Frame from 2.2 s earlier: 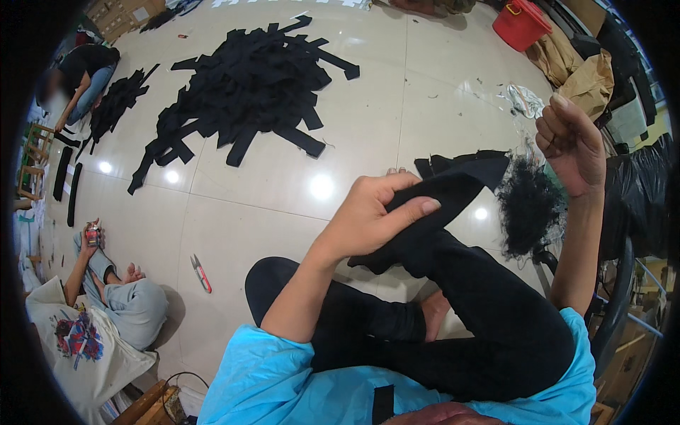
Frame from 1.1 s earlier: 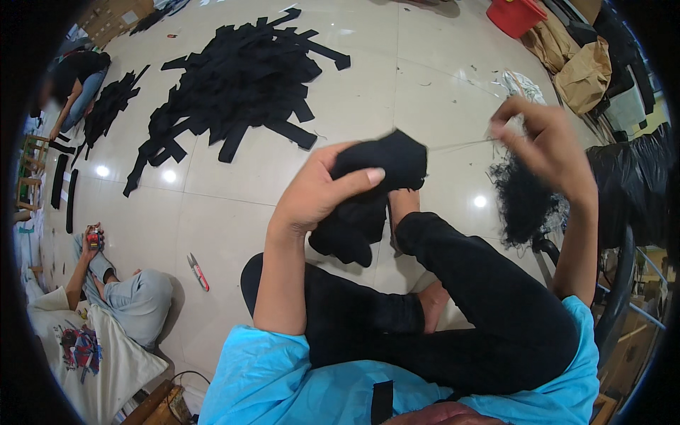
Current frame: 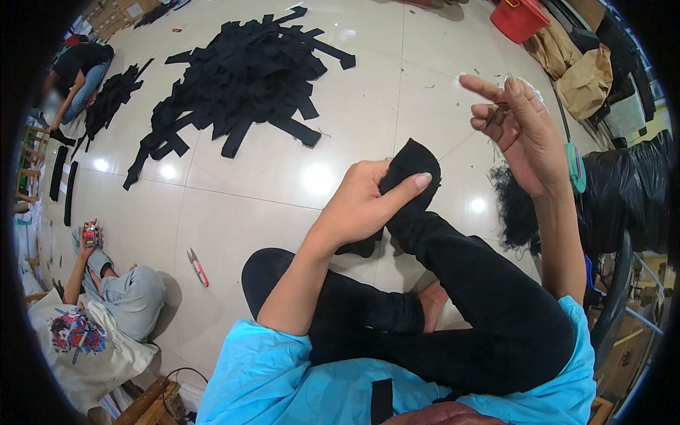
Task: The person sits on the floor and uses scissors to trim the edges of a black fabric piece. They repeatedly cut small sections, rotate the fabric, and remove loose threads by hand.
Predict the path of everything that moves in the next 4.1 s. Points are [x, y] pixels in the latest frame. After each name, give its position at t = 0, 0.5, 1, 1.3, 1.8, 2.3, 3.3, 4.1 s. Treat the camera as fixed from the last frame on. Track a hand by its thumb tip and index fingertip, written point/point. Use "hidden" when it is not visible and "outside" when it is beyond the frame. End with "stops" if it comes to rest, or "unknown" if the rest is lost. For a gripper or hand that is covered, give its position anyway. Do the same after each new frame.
black fabric piece: [409, 175] [383, 204] [399, 186] [398, 186] [371, 197] [366, 194] [364, 190] [392, 170]
left hand: [427, 183]/[418, 195] [410, 187]/[407, 181] [393, 201]/[388, 195] [395, 200]/[388, 200] [359, 207]/[358, 203] [358, 192]/[362, 190] [365, 151]/[372, 175] [385, 198]/[389, 175]
right hand: [508, 77]/[507, 104] [432, 183]/[445, 175] [497, 137]/[526, 156] [570, 94]/[578, 106] [611, 113]/[612, 118] [627, 110]/[618, 98] [548, 50]/[524, 61] [454, 103]/[493, 120]

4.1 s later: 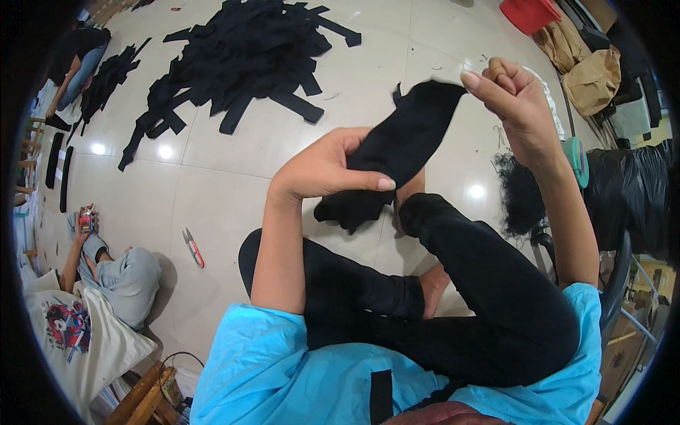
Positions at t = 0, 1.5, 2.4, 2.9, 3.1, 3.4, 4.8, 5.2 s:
black fabric piece: [402, 147] [384, 172] [374, 178] [381, 176] [381, 177] [385, 177] [412, 174] [415, 180]
left hand: [394, 176]/[398, 152] [390, 139]/[388, 144] [385, 137]/[383, 142] [389, 134]/[388, 139] [384, 136]/[383, 140] [394, 134]/[395, 138] [420, 148]/[421, 148] [422, 150]/[422, 156]
right hand: [471, 81]/[510, 102] [527, 158]/[528, 161] [547, 159]/[552, 161] [588, 161]/[597, 161] [591, 137]/[595, 137] [573, 120]/[575, 114] [445, 154]/[434, 147] [448, 163]/[438, 161]

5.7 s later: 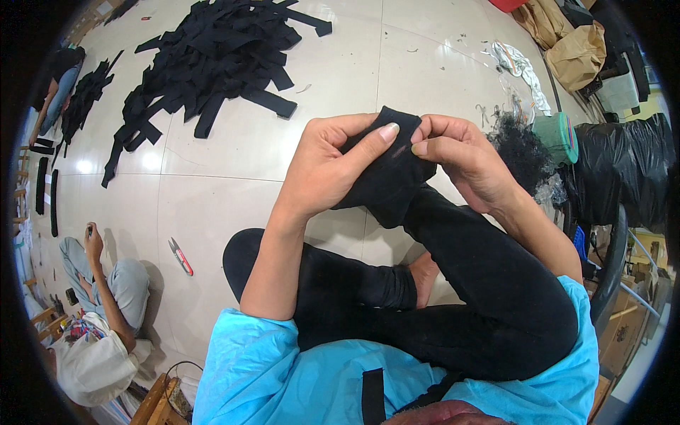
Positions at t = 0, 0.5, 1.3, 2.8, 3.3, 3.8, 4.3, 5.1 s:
left hand: [395, 133]/[401, 135] [394, 133]/[401, 137] [392, 129]/[400, 133] [394, 129]/[402, 132] [394, 129]/[399, 134] [408, 151]/[404, 148] [404, 139]/[403, 145] [411, 145]/[406, 154]
right hand: [423, 147]/[414, 151] [424, 141]/[418, 145] [424, 135]/[417, 140] [421, 136]/[415, 141] [426, 128]/[417, 132] [437, 116]/[426, 119] [419, 134]/[410, 125] [445, 111]/[441, 115]

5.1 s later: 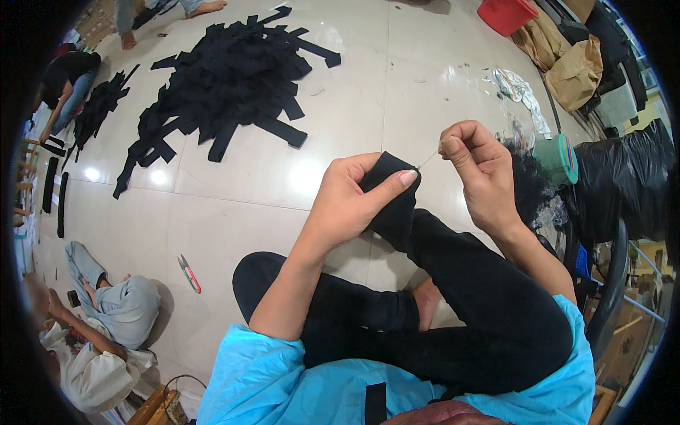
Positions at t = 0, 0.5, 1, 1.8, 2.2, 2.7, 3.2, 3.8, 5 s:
black fabric piece: [393, 199] [393, 197] [390, 197] [392, 201] [390, 197] [394, 195] [390, 204] [410, 190] [406, 187]
left hand: [412, 177]/[408, 185] [413, 176]/[409, 181] [410, 174]/[404, 182] [412, 177]/[406, 184] [397, 160]/[400, 182] [400, 163]/[404, 180] [399, 167]/[397, 190] [408, 208]/[401, 203] [403, 221]/[394, 214]
right hand: [443, 144]/[440, 148] [491, 98]/[481, 105] [514, 83]/[502, 94] [521, 69]/[521, 87] [424, 169]/[438, 152] [507, 73]/[509, 91] [418, 185]/[431, 173] [515, 73]/[515, 89] [524, 54]/[515, 66]

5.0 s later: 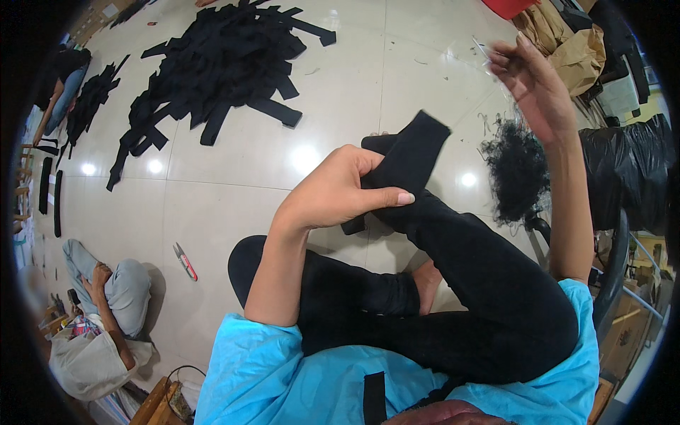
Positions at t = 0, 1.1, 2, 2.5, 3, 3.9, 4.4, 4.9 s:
black fabric piece: [408, 165] [406, 159] [401, 153] [416, 148] [413, 158] [402, 163] [390, 180] [359, 188]
left hand: [405, 200]/[395, 192] [392, 205]/[382, 190] [394, 183]/[384, 179] [393, 197]/[385, 184] [385, 200]/[378, 188] [377, 191]/[364, 186] [360, 206]/[347, 191] [426, 198]/[414, 175]
right hand: [533, 34]/[523, 45] [542, 51]/[550, 65] [452, 103]/[486, 119] [556, 49]/[555, 53] [584, 47]/[580, 51] [611, 80]/[603, 72] [614, 63]/[595, 49] [527, 126]/[534, 111]

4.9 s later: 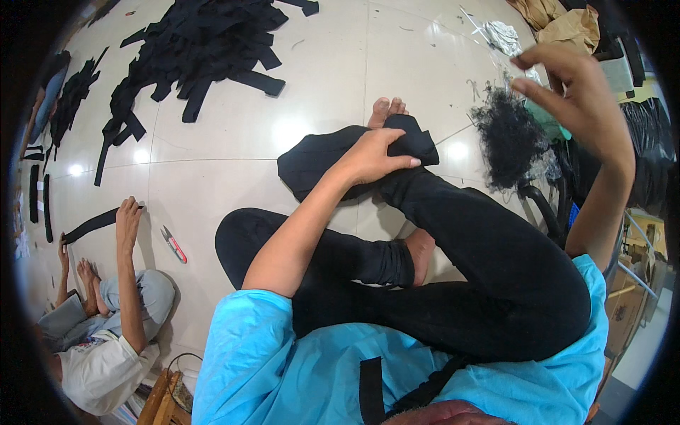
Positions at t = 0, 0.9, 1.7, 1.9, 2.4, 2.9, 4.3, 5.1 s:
black fabric piece: [345, 154] [379, 144] [380, 127] [368, 121] [384, 127] [379, 135] [395, 109] [397, 110]
left hand: [416, 162]/[402, 140] [393, 121]/[386, 125] [408, 122]/[402, 125] [394, 112]/[387, 119] [409, 126]/[406, 122] [396, 138]/[390, 131] [390, 102]/[372, 98] [388, 100]/[371, 94]
right hand: [520, 84]/[526, 71] [484, 89]/[504, 79] [408, 98]/[423, 92] [420, 117]/[462, 122] [447, 47]/[426, 58] [413, 79]/[410, 90] [414, 78]/[454, 97] [426, 78]/[469, 99]

